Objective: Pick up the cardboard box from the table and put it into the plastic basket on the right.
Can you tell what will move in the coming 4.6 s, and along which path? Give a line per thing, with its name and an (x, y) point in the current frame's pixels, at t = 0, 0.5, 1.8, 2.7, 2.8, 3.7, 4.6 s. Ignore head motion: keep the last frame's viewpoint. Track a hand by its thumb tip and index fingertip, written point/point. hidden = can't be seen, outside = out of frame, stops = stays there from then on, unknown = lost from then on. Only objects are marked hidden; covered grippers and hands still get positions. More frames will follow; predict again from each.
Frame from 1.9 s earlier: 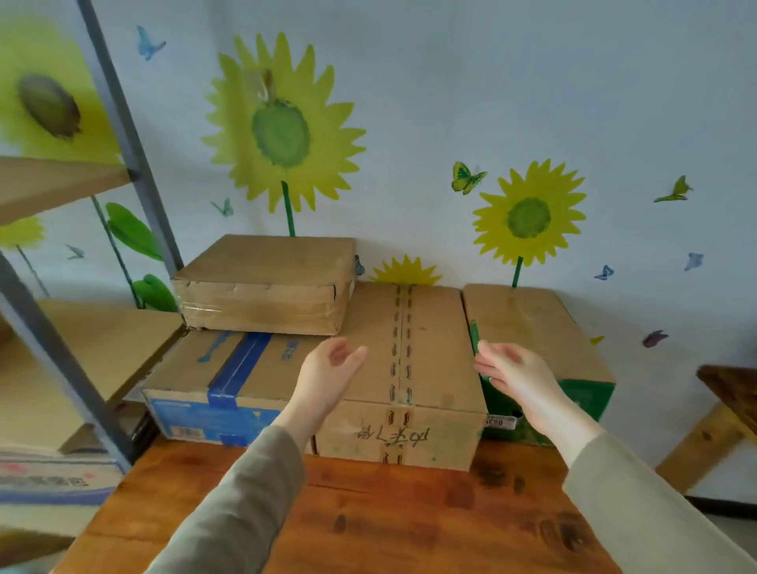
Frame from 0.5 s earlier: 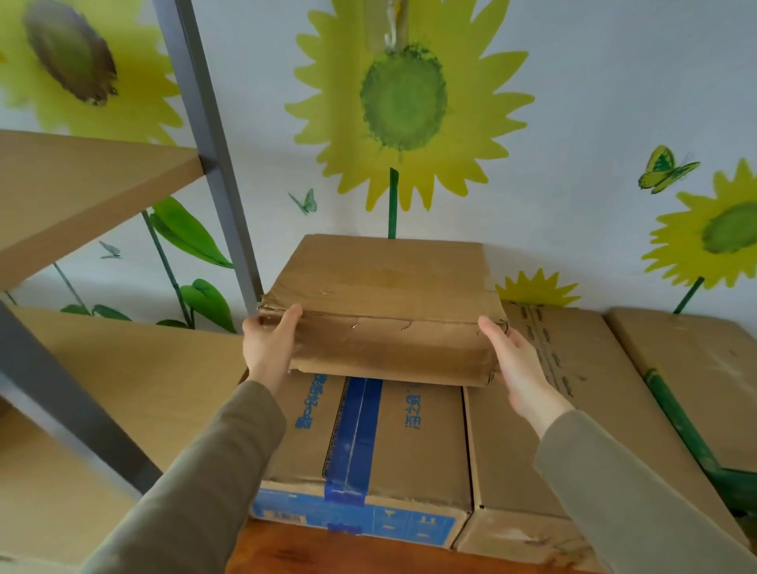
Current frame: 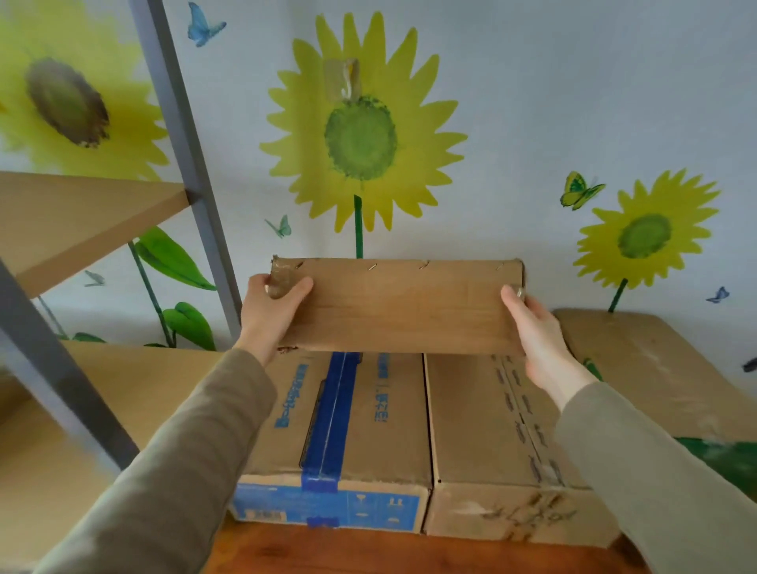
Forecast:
plain brown cardboard box with white labels: (397, 305) (417, 327) (415, 342) (439, 304) (441, 307) (462, 330) outside
left hand: (308, 274)/(273, 269) (310, 249)/(282, 256) (345, 267)/(322, 249) (336, 301)/(306, 307) (335, 305)/(303, 308) (348, 341)/(319, 329) (505, 508)/(470, 440)
right hand: (504, 282)/(511, 285) (545, 261)/(547, 267) (510, 380)/(511, 407) (494, 311)/(511, 274) (499, 312)/(517, 276) (534, 322)/(547, 276) outside

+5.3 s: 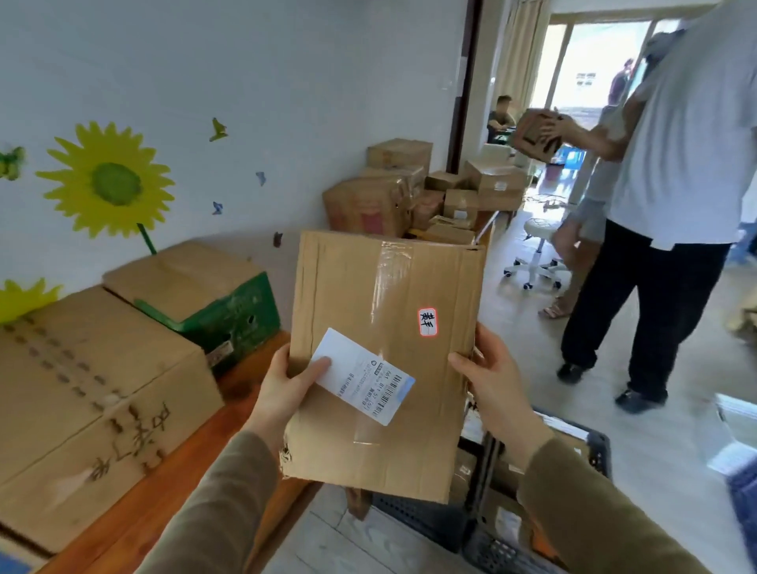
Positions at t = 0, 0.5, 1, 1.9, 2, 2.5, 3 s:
plain brown cardboard box with white labels: (383, 365) (460, 352) (545, 374) (645, 424) (649, 429) (648, 467) (631, 477)
left hand: (329, 358)/(308, 346) (402, 305)/(406, 323) (502, 307)/(498, 329) (626, 350)/(611, 376) (634, 356)/(621, 381) (630, 403)/(621, 416) (629, 431)/(615, 433)
right hand: (450, 354)/(459, 321) (542, 349)/(530, 333) (636, 388)/(626, 388) (686, 482)/(693, 477) (690, 489)/(692, 481) (704, 520)/(668, 514) (682, 536)/(644, 525)

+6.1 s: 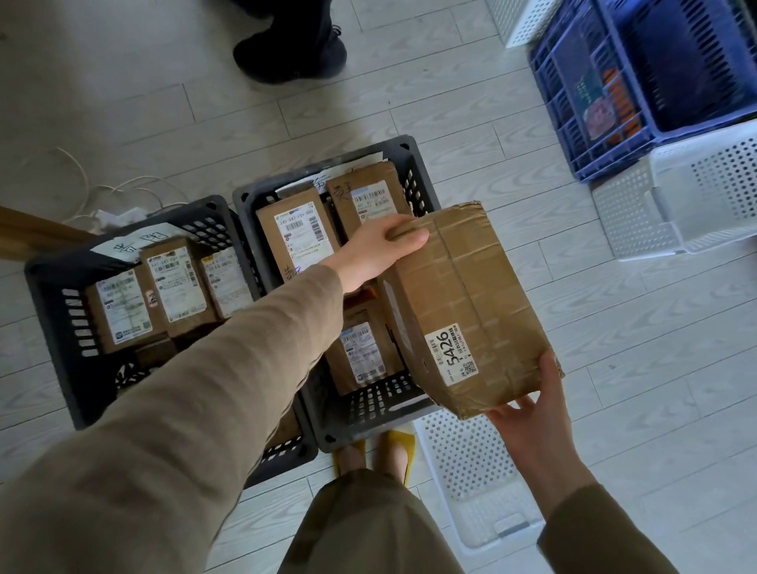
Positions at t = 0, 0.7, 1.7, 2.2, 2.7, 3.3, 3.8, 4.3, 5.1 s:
plain brown cardboard box with white labels: (466, 310) (452, 313) (446, 322) (438, 321) (439, 326) stops
left hand: (429, 232)/(423, 222) (409, 245)/(408, 237) (406, 269)/(405, 271) (400, 278)/(393, 279) (410, 281)/(398, 280) (411, 278)/(394, 279) (406, 284)/(394, 284) stops
right hand: (507, 366)/(533, 345) (508, 356)/(508, 352) (491, 364)/(475, 354) (485, 360)/(468, 345) (488, 368)/(476, 358) (494, 363)/(482, 369) (493, 365)/(483, 373) (489, 370)/(477, 376) (491, 371)/(479, 374)

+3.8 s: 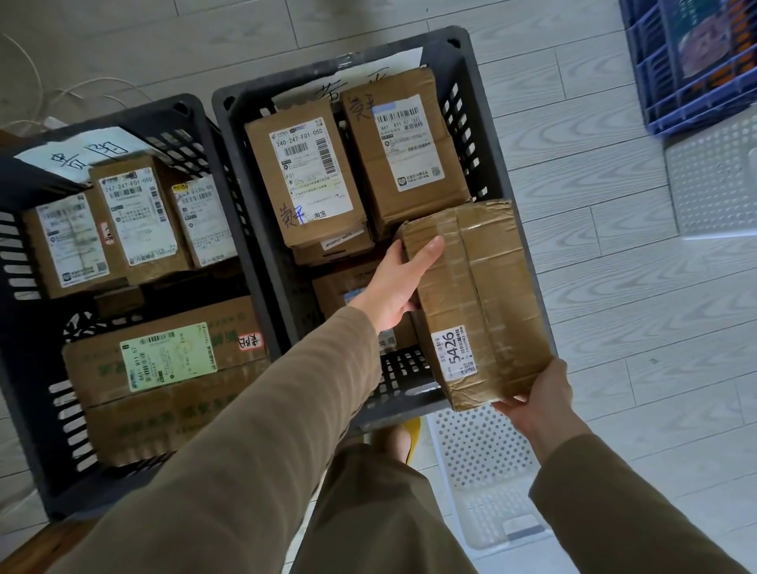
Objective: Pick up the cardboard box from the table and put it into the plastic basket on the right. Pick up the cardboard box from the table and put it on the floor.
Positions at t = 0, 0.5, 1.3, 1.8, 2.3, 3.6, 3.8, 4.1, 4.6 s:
plain brown cardboard box with white labels: (475, 303) (472, 306) (471, 301) (471, 304) (473, 324) hidden hidden hidden hidden
left hand: (444, 239)/(423, 240) (440, 242)/(420, 242) (439, 240)/(424, 240) (438, 239)/(414, 247) (320, 262)/(318, 277) unknown
right hand: (545, 356)/(526, 363) (539, 362)/(517, 366) (540, 364)/(519, 364) (541, 367)/(521, 368) (570, 328)/(542, 332) unknown

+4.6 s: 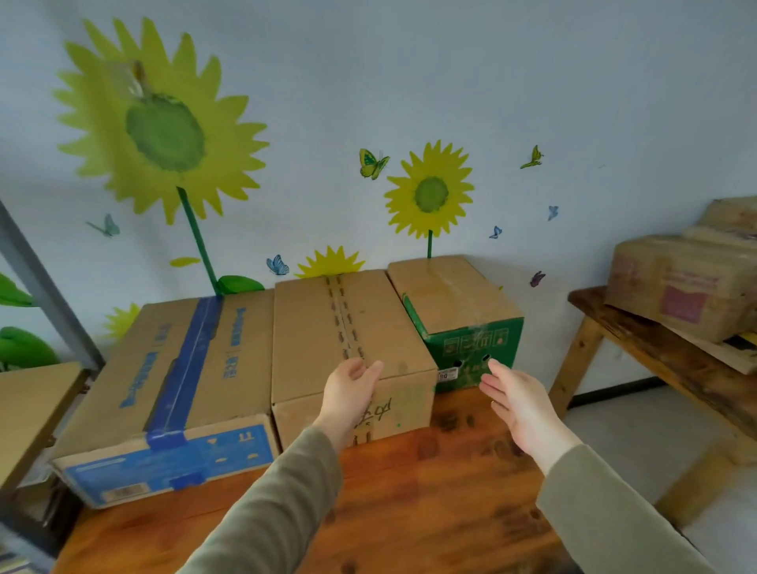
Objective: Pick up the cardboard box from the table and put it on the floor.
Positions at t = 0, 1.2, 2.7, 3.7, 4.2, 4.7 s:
green and brown cardboard fruit box: (457, 317) (455, 317) (473, 290) (491, 316) (522, 368) (543, 407)
left hand: (378, 359)/(359, 354) (437, 321)/(410, 323) (444, 259)/(425, 268) (483, 280)/(462, 286) (503, 305)/(485, 321) (522, 353)/(492, 348)
right hand: (486, 362)/(487, 364) (507, 305)/(510, 316) (522, 247)/(515, 257) (547, 271)/(538, 274) (601, 288)/(580, 293) (631, 327)/(609, 331)

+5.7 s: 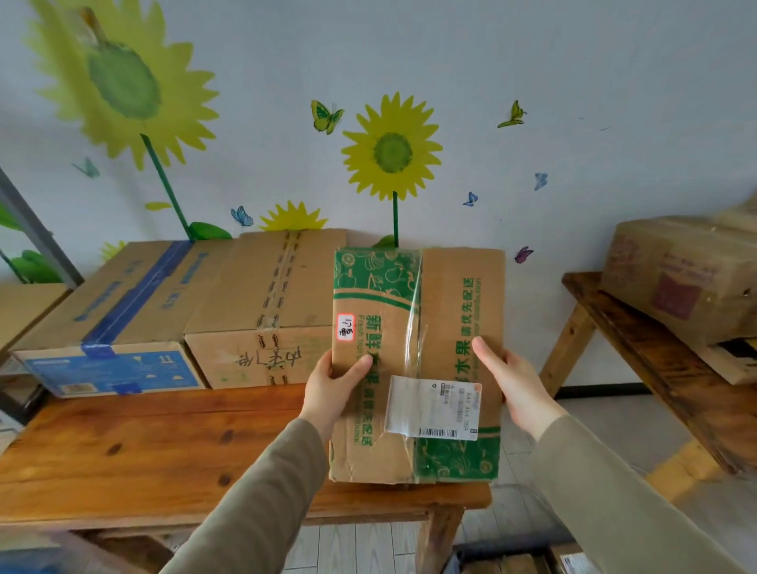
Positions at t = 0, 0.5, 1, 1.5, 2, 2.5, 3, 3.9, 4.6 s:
green and brown cardboard fruit box: (416, 365) (414, 356) (419, 358) (436, 368) (524, 512) outside hidden hidden outside
left hand: (370, 358)/(357, 349) (370, 355)/(353, 331) (373, 354)/(359, 335) (388, 351)/(381, 334) (470, 457)/(470, 427) outside outside unknown
right hand: (472, 336)/(469, 340) (464, 329)/(460, 329) (466, 328)/(464, 331) (491, 347)/(488, 350) (617, 541)/(624, 557) outside unknown

